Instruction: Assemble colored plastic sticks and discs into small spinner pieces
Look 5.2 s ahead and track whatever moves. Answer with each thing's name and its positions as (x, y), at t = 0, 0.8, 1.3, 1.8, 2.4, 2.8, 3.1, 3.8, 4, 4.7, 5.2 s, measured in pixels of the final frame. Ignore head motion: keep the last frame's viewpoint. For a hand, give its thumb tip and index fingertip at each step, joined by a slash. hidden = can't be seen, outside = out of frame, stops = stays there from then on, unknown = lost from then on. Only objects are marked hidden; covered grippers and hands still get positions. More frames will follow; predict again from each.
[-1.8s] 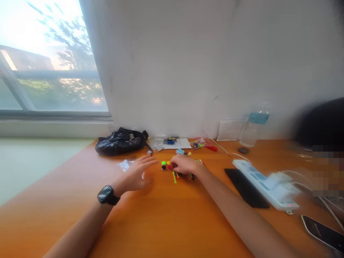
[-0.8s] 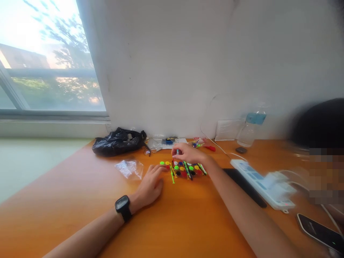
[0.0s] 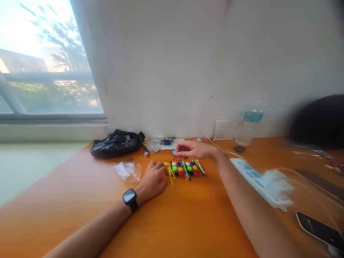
red plastic arrow stick: (178, 149) (169, 154) (169, 177) (169, 177) (167, 179) (173, 177) (169, 179) (172, 176) (172, 179) (169, 171) (172, 173)
red plastic disc: hidden hidden (165, 170) (167, 171) (167, 171) (168, 171) (168, 172) (170, 174) (172, 175) (168, 169) (170, 171)
left hand: (166, 176)/(168, 175) (166, 173)/(171, 172) (172, 177)/(172, 171) (170, 177)/(173, 171) (170, 178)/(173, 173) (169, 177)/(172, 172) (169, 178)/(173, 174) (170, 177)/(173, 178) (171, 175)/(172, 175) (168, 169)/(168, 168) (170, 172)/(170, 170)
right hand: (178, 156)/(179, 156) (169, 158)/(168, 157) (173, 177)/(168, 179) (174, 177)/(171, 185) (177, 176)/(176, 182) (177, 178)/(177, 183) (176, 176)/(176, 181) (178, 175)/(176, 180) (181, 172)/(176, 171) (187, 176)/(192, 191) (180, 180)/(177, 169)

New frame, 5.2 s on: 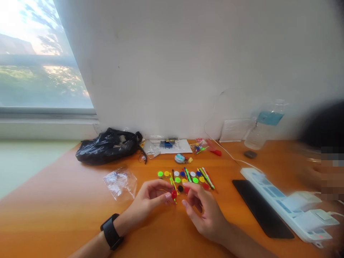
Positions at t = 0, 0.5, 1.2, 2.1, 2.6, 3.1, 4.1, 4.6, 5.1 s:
red plastic arrow stick: (175, 195) (178, 200) (185, 197) (183, 200) (181, 199) (185, 189) (194, 201) (176, 199) (174, 202)
red plastic disc: (174, 194) (177, 199) (185, 196) (183, 199) (177, 196) (183, 190) (192, 201) (174, 201) (174, 201)
clear plastic bag: (120, 183) (120, 183) (120, 183) (126, 199) (136, 187) (136, 173) (162, 196) (163, 203) (160, 206)
left hand: (173, 195)/(173, 189) (176, 201)/(177, 196) (158, 186)/(158, 190) (133, 170)/(123, 178) (140, 164)/(138, 178) (144, 165)/(147, 173) (158, 175)/(158, 178) (160, 177)/(159, 179) (159, 178)/(160, 179)
right hand: (185, 202)/(181, 187) (181, 205)/(179, 199) (185, 203)/(183, 201) (182, 207)/(181, 204) (185, 204)/(181, 203) (191, 195)/(189, 195) (216, 221)/(204, 221) (196, 212)/(182, 204) (191, 212)/(180, 212)

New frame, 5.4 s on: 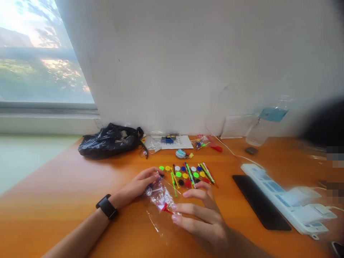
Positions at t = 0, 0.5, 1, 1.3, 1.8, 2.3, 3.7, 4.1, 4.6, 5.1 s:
red plastic arrow stick: (167, 210) (159, 202) (144, 168) (145, 166) hidden hidden (121, 182) stops
red plastic disc: (164, 208) (158, 202) (143, 168) (143, 168) hidden hidden (120, 182) stops
clear plastic bag: (161, 205) (160, 203) (143, 165) (150, 161) (131, 201) (125, 188) stops
green plastic arrow stick: (174, 184) (174, 184) (174, 184) (174, 184) (174, 184) (174, 184) (168, 205) (165, 205) (169, 209) (183, 178)
green plastic disc: (161, 168) (161, 168) (161, 168) (161, 168) (161, 168) (161, 168) (161, 168) (160, 169) (160, 172) (160, 176)
left hand: (162, 174)/(163, 174) (163, 178)/(165, 179) (145, 159)/(148, 163) (140, 154)/(148, 156) (143, 174)/(142, 169) (162, 184)/(168, 170) (157, 178)/(164, 175) (157, 179)/(167, 174) (157, 175)/(160, 174) (168, 174)/(165, 177)
right hand: (187, 216)/(176, 221) (176, 212)/(168, 205) (199, 229)/(195, 196) (187, 207)/(181, 204) (179, 204)/(173, 198) (178, 207)/(175, 204) (174, 220)/(169, 211) (175, 213)/(171, 215) (176, 211)/(175, 215) (188, 183)/(185, 186)

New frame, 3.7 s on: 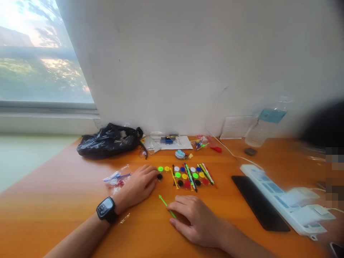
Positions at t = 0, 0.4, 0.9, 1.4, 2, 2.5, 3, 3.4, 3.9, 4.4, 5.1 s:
green plastic arrow stick: (167, 206) (164, 207) (168, 210) (182, 179) (184, 184) (174, 198) (174, 202) (174, 206) (179, 205) (184, 200) (180, 198)
green plastic disc: (160, 169) (159, 170) (159, 173) (158, 177) (169, 192) (174, 197) (173, 200) (173, 205) (178, 203) (179, 201) (176, 197)
left hand: (156, 179)/(163, 176) (156, 180)/(166, 175) (156, 175)/(159, 175) (167, 175)/(164, 178) (174, 199)/(173, 190) (181, 205)/(182, 198) (179, 209)/(181, 203) (178, 211)/(179, 208) (176, 203)/(179, 198) (178, 205)/(178, 201) (175, 201)/(174, 197)
right hand: (173, 222)/(168, 212) (174, 215)/(170, 217) (175, 212)/(174, 217) (187, 184)/(184, 187) (188, 191)/(183, 192) (180, 201)/(178, 198) (179, 204)/(184, 211) (181, 209)/(183, 215) (185, 204)/(184, 207) (192, 204)/(189, 181) (192, 195)/(197, 216)

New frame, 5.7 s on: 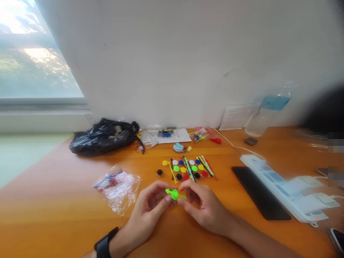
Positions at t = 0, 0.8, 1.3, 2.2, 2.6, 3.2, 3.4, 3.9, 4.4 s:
red plastic arrow stick: (112, 182) hidden hidden hidden (144, 196) (156, 215) (156, 216) (158, 218) (160, 220)
red plastic disc: (113, 181) hidden hidden hidden (145, 196) (156, 215) (157, 216) (157, 218) (158, 220)
clear plastic bag: (118, 189) (118, 189) (129, 202) (143, 208) (151, 204) (166, 220) (168, 216) (168, 214) (170, 221)
green plastic arrow stick: (176, 194) (176, 180) (167, 194) (162, 207) (164, 200) (159, 218) (163, 216) (163, 216) (165, 228)
green plastic disc: (175, 194) (178, 184) (167, 197) (162, 210) (165, 203) (161, 221) (161, 220) (156, 220) hidden
left hand: (175, 198)/(173, 195) (136, 158)/(133, 162) (134, 162)/(129, 171) (140, 166)/(138, 170) (145, 163)/(143, 171) (153, 172)/(154, 182) (165, 193)/(167, 188) (178, 252)/(182, 188) (176, 230)/(178, 200)
right hand: (181, 200)/(181, 197) (185, 189)/(181, 189) (180, 198)/(174, 198) (175, 210)/(175, 211) (181, 201)/(179, 205) (172, 208)/(177, 217) (172, 207)/(176, 217) (184, 189)/(180, 199) (185, 188)/(178, 196)

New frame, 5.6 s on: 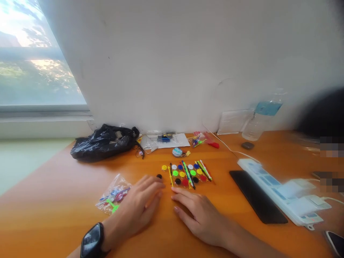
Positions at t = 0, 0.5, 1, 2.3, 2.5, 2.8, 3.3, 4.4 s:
yellow plastic arrow stick: (170, 176) (167, 195) (168, 198) (168, 208) (172, 195) (170, 195) (176, 190) (169, 194)
yellow plastic disc: (164, 167) (164, 167) (164, 167) (164, 167) (164, 167) (164, 167) (162, 176) (172, 197)
black plastic disc: (159, 176) (159, 176) (159, 177) (152, 179) hidden hidden hidden (152, 180)
left hand: (159, 194)/(166, 194) (152, 190)/(141, 202) (157, 189)/(165, 185) (152, 181)/(157, 175) (158, 188)/(166, 175) (161, 190)/(169, 170) (163, 178)/(166, 177) (179, 205)/(175, 195)
right hand: (178, 209)/(171, 201) (178, 218)/(175, 224) (178, 217)/(173, 218) (177, 210)/(176, 215) (182, 199)/(177, 202) (182, 199)/(178, 205) (189, 192)/(182, 192) (184, 196)/(178, 196)

